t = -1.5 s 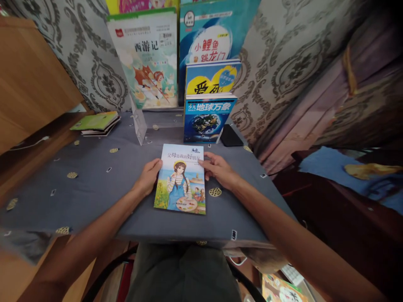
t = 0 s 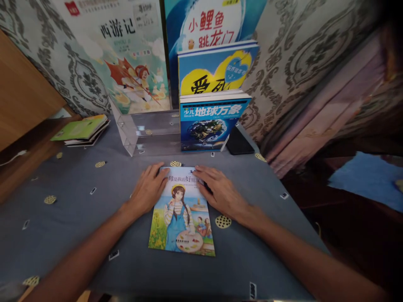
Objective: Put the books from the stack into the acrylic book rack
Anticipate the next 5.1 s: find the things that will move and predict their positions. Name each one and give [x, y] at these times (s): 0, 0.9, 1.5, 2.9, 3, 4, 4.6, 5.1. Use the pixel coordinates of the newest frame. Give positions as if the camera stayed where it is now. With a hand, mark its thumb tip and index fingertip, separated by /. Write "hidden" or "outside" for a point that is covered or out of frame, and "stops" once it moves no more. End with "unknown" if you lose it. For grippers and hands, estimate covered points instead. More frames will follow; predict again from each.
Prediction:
light blue paperback with a girl on the cover: [182, 207] [161, 204] [160, 202] [159, 208] [159, 209] [164, 197] [162, 198] [162, 200]
left hand: [165, 178]/[169, 171] [184, 223]/[177, 213] [192, 211]/[187, 193] [192, 208]/[186, 197] [192, 211]/[186, 198] [163, 243]/[165, 216] [166, 236]/[175, 225] [166, 237]/[175, 226]
right hand: [199, 184]/[191, 174] [195, 188]/[190, 190] [181, 176]/[172, 173] [210, 211]/[197, 205] [210, 212]/[200, 211] [194, 188]/[189, 181] [180, 212]/[167, 210] [180, 221]/[167, 217]

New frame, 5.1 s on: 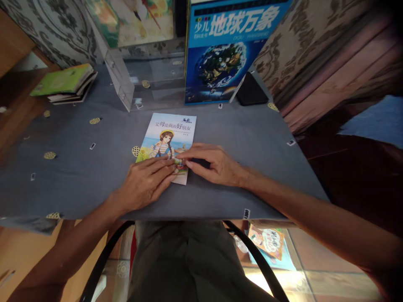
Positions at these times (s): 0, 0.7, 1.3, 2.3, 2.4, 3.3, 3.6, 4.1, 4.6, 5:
light blue paperback with a girl on the cover: [167, 145] [167, 149] [165, 154] [151, 150] [151, 150] [148, 158] [168, 160] [167, 158] [167, 149] [165, 122]
left hand: [173, 177]/[181, 170] [154, 136]/[159, 128] [156, 128]/[162, 120] [181, 158]/[181, 151] [181, 157]/[181, 151] [150, 132]/[149, 127] [150, 133]/[151, 132] [151, 130]/[154, 126] [150, 119]/[152, 116] [114, 92]/[129, 87]
right hand: [187, 163]/[173, 160] [196, 131]/[187, 127] [195, 122]/[190, 121] [191, 136]/[180, 135] [193, 136]/[181, 135] [183, 156]/[182, 157] [196, 134]/[187, 135] [191, 138]/[187, 133] [188, 134]/[187, 118] [189, 140]/[180, 134]

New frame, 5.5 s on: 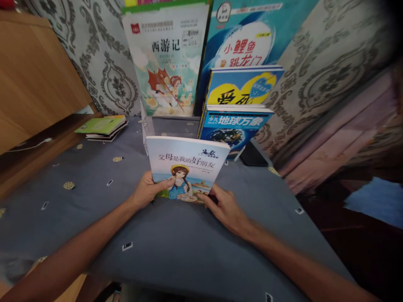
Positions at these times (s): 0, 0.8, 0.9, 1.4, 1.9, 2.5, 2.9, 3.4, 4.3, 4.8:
light blue paperback with a girl on the cover: [183, 175] [190, 185] [192, 191] [192, 186] [192, 195] stops
left hand: [176, 181]/[178, 172] [177, 182]/[180, 170] [177, 181]/[178, 167] [173, 174]/[172, 159] [172, 206]/[191, 205] [170, 210]/[186, 210] [169, 210]/[190, 210] [168, 197]/[187, 189] [218, 251]/[236, 249] [180, 212]/[195, 200]
right hand: [199, 194]/[192, 184] [207, 183]/[197, 180] [208, 181]/[199, 177] [210, 185]/[201, 173] [212, 192]/[196, 190] [172, 183]/[157, 174] [203, 173]/[187, 165] [211, 172]/[197, 163] [210, 171]/[199, 161] [200, 181]/[194, 170]

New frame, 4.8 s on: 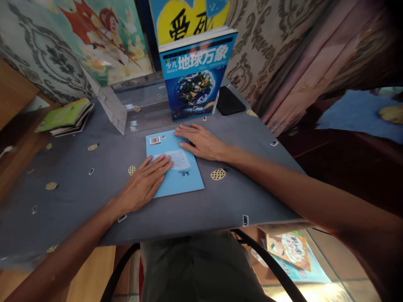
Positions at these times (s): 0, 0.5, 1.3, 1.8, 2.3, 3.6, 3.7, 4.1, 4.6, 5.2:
light blue paperback with a girl on the cover: [173, 161] [170, 161] [173, 163] [175, 159] [170, 143] [167, 140] [165, 143] [170, 151] [174, 159] [173, 160]
left hand: [163, 177]/[175, 163] [158, 176]/[168, 160] [151, 165]/[168, 160] [152, 157]/[161, 147] [140, 142]/[144, 155] [145, 149]/[149, 143] [140, 147]/[144, 137] [143, 146]/[145, 137] [150, 156]/[155, 148] [157, 143]/[161, 142]
right hand: [179, 144]/[172, 135] [184, 204]/[174, 204] [188, 162]/[181, 151] [191, 160]/[183, 150] [192, 149]/[179, 142] [183, 147]/[179, 140] [182, 147]/[177, 139] [182, 152]/[184, 139] [185, 155]/[186, 143] [168, 149]/[161, 143]

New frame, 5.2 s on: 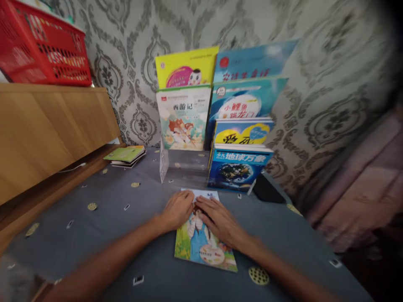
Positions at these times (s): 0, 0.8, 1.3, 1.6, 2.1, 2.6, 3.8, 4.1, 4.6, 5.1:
left hand: [190, 203]/[194, 203] [188, 203]/[193, 198] [187, 203]/[193, 199] [187, 203]/[192, 198] [185, 194]/[190, 191] [170, 142]/[176, 135] [185, 199]/[190, 193] [183, 200]/[186, 193] [183, 200]/[185, 188] [180, 195]/[175, 183]
right hand: [200, 213]/[193, 203] [217, 201]/[209, 194] [218, 200]/[211, 198] [218, 200]/[211, 199] [218, 201]/[212, 198] [219, 201]/[211, 197] [213, 217]/[209, 205] [204, 230]/[202, 212] [205, 231]/[201, 212] [205, 231]/[201, 215]

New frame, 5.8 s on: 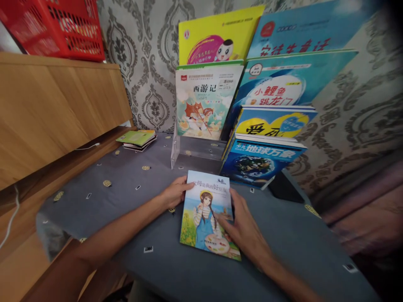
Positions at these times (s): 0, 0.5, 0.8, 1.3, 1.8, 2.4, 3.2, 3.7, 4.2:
light blue paperback with a girl on the cover: [209, 213] [219, 205] [218, 206] [217, 202] [200, 173] [194, 157] [198, 125] [194, 132] [196, 130]
left hand: [198, 185]/[198, 180] [198, 182]/[202, 172] [204, 198]/[207, 191] [199, 202]/[203, 188] [185, 175]/[186, 171] [179, 155]/[177, 154] [178, 127]/[178, 124] [179, 133]/[178, 130] [177, 129]/[177, 128]
right hand: [217, 210]/[227, 188] [240, 209]/[238, 199] [240, 218]/[236, 207] [243, 217]/[237, 203] [223, 175]/[218, 176] [212, 159]/[207, 159] [219, 126]/[214, 123] [207, 136]/[212, 124] [205, 140]/[212, 127]

